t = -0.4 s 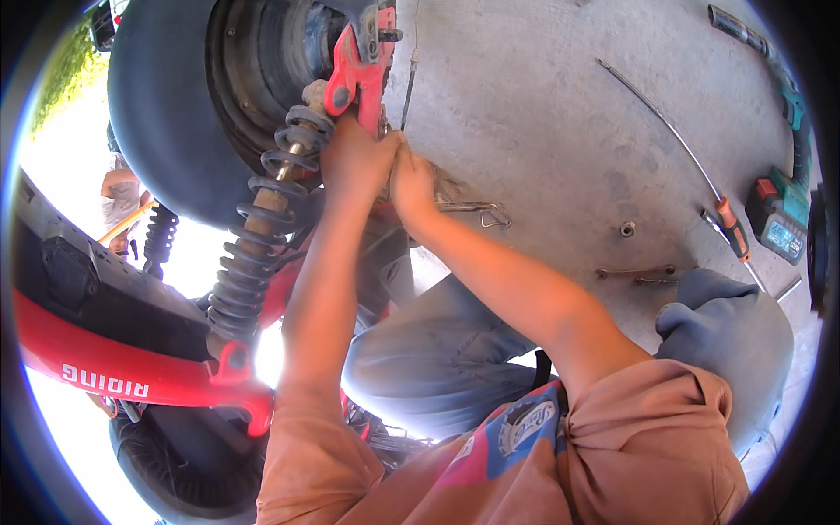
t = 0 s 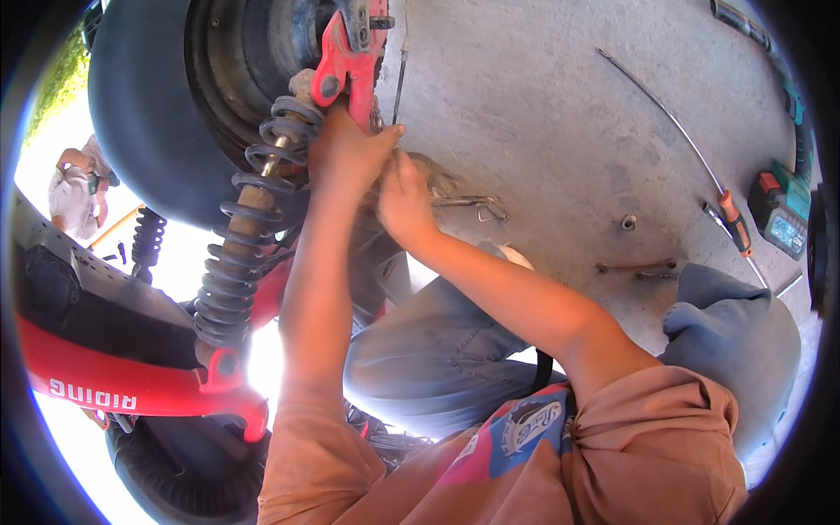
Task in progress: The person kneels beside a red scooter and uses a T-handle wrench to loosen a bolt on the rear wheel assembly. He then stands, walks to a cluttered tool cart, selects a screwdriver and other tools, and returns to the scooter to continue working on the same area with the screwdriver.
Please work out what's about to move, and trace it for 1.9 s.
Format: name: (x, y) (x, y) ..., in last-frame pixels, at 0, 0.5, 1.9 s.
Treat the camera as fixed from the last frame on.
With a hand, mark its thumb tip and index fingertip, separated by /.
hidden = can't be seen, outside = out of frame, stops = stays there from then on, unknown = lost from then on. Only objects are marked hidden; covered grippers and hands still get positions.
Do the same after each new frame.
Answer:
left hand: (399, 131)/(354, 113) (391, 125)/(352, 117) (569, 210)/(563, 184)
right hand: (388, 153)/(380, 157) (379, 152)/(371, 155) (710, 280)/(705, 271)

